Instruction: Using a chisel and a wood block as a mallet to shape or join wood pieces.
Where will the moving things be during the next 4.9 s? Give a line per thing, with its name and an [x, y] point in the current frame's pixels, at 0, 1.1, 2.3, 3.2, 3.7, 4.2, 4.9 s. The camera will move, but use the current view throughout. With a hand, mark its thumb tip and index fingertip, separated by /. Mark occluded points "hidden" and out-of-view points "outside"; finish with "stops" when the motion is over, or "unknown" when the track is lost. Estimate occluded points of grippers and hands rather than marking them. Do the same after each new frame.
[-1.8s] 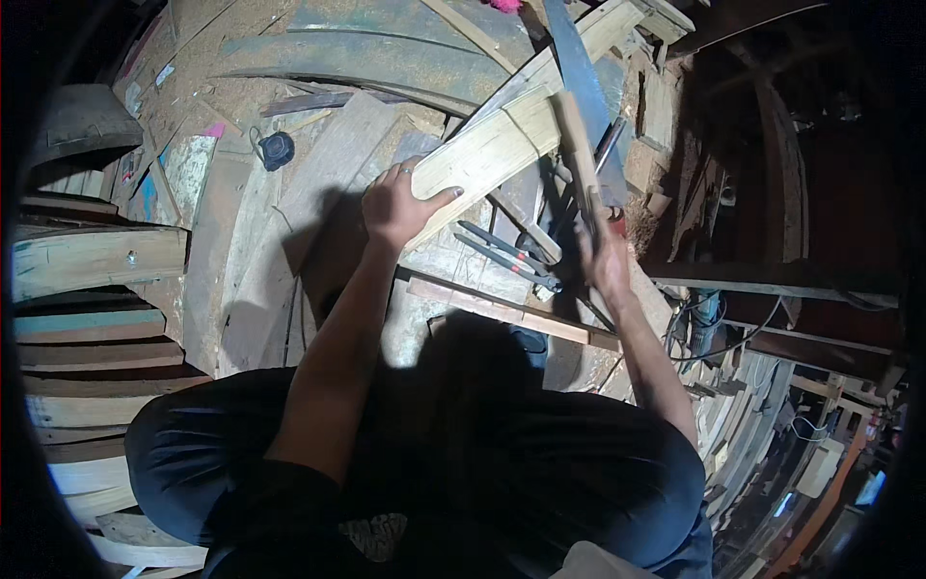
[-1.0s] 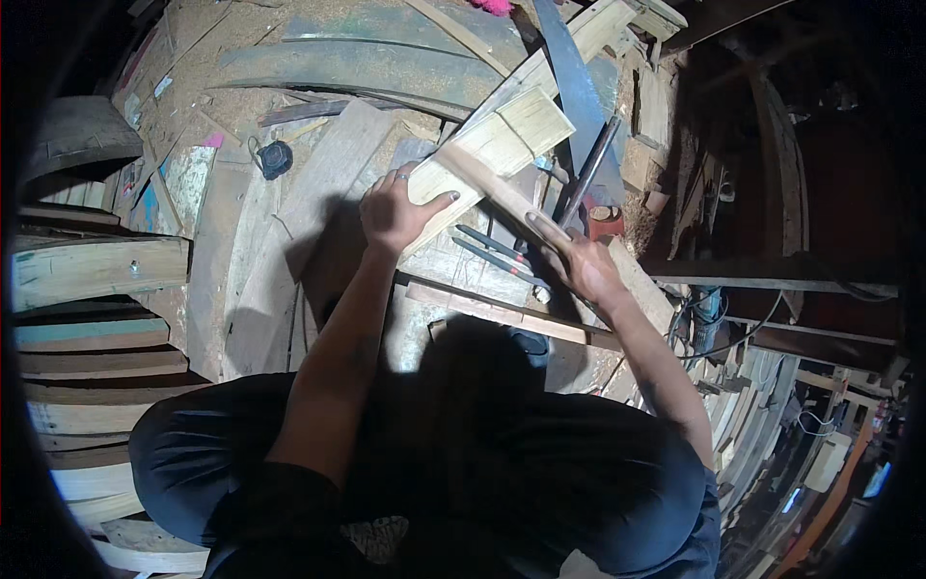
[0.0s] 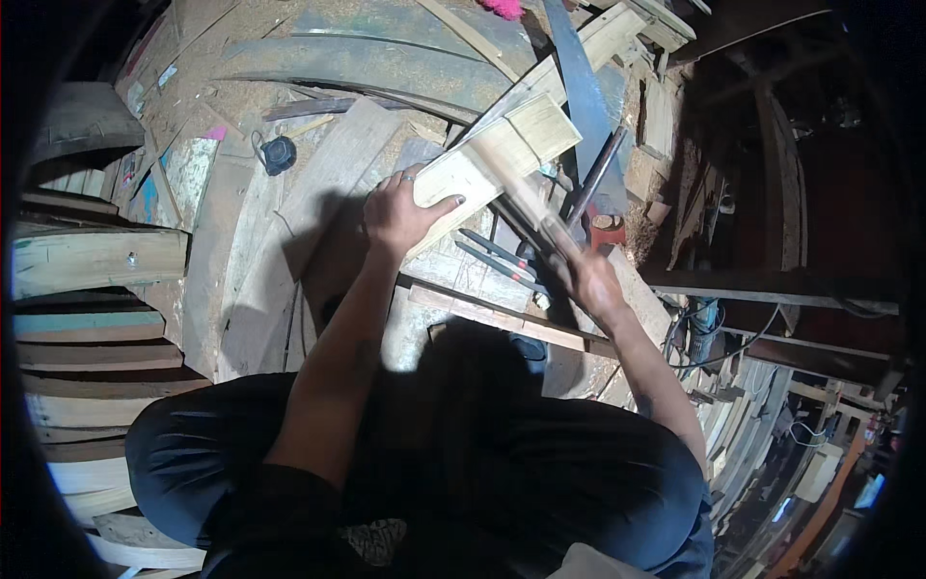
long narrow wooden stick: [531, 201] [515, 220] [541, 187] [488, 226] [538, 197] [539, 193] [542, 190]
left hand: [458, 201]/[422, 170] [460, 201]/[424, 169] [346, 140]/[384, 81] [430, 248]/[409, 171] [407, 249]/[398, 172] [399, 254]/[391, 178] [412, 257]/[396, 177]
right hand: [562, 261]/[555, 223] [571, 267]/[561, 232] [567, 250]/[566, 209] [542, 268]/[532, 233] [551, 257]/[549, 216] [539, 264]/[536, 222] [540, 261]/[545, 219]

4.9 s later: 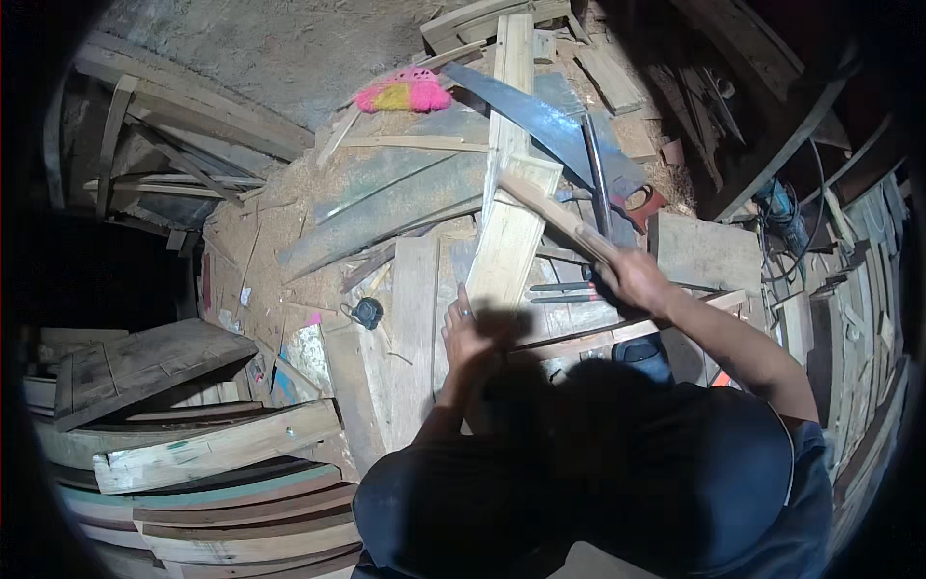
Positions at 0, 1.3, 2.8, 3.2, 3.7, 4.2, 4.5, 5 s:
long narrow wooden stick: [561, 219] [564, 221] [564, 205] [553, 258] [552, 271] [562, 199] [563, 188] [550, 254]
right hand: [602, 273]/[580, 239] [615, 252]/[589, 220] [603, 259]/[581, 223] [607, 280]/[581, 254] [615, 275]/[580, 256] [607, 254]/[584, 221] [606, 245]/[582, 209] [609, 274]/[581, 249]

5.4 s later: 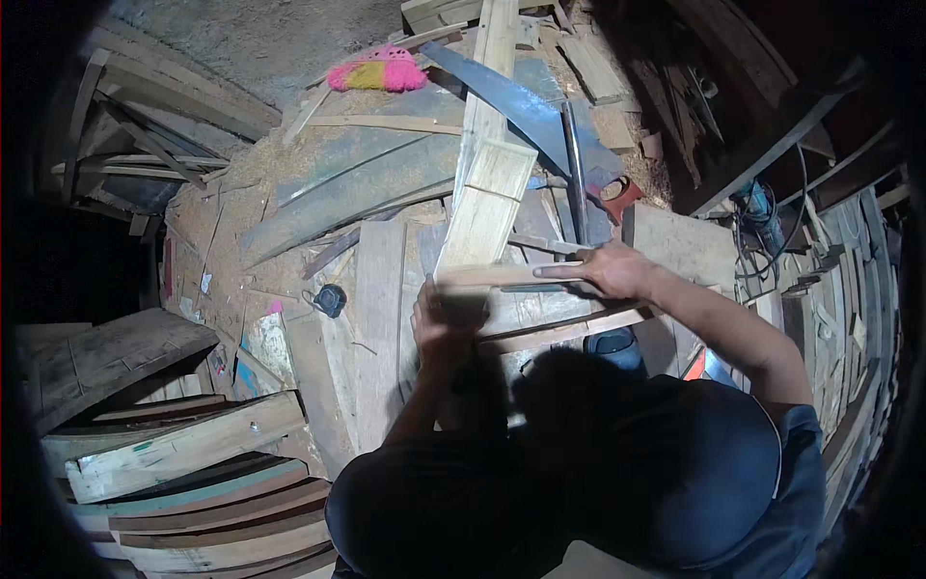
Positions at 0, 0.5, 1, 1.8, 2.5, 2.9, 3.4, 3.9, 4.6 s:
long narrow wooden stick: [515, 274] [537, 189] [529, 223] [517, 279] [510, 271] [510, 277] [536, 194] [518, 259] [521, 237]
right hand: [581, 276]/[546, 256] [585, 238]/[561, 205] [583, 260]/[557, 227] [583, 274]/[548, 254] [575, 274]/[541, 251] [576, 277]/[542, 256] [580, 252]/[559, 219] [581, 272]/[552, 245] [584, 266]/[557, 243]

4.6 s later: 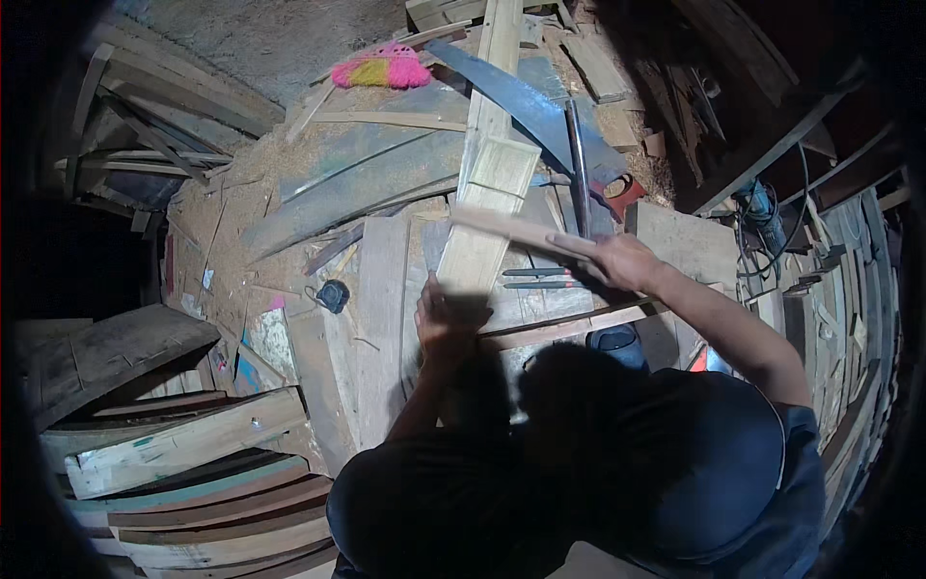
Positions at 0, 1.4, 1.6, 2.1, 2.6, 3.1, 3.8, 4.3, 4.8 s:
long narrow wooden stick: [527, 233] [532, 223] [543, 189] [530, 252] [529, 233] [540, 201] [550, 176] [519, 280] [540, 206]
right hand: [589, 263]/[562, 239] [586, 249]/[567, 215] [585, 247]/[563, 211] [586, 277]/[556, 249] [589, 255]/[560, 223] [587, 253]/[563, 218] [588, 242]/[571, 196] [586, 285]/[554, 263] [591, 252]/[567, 221]

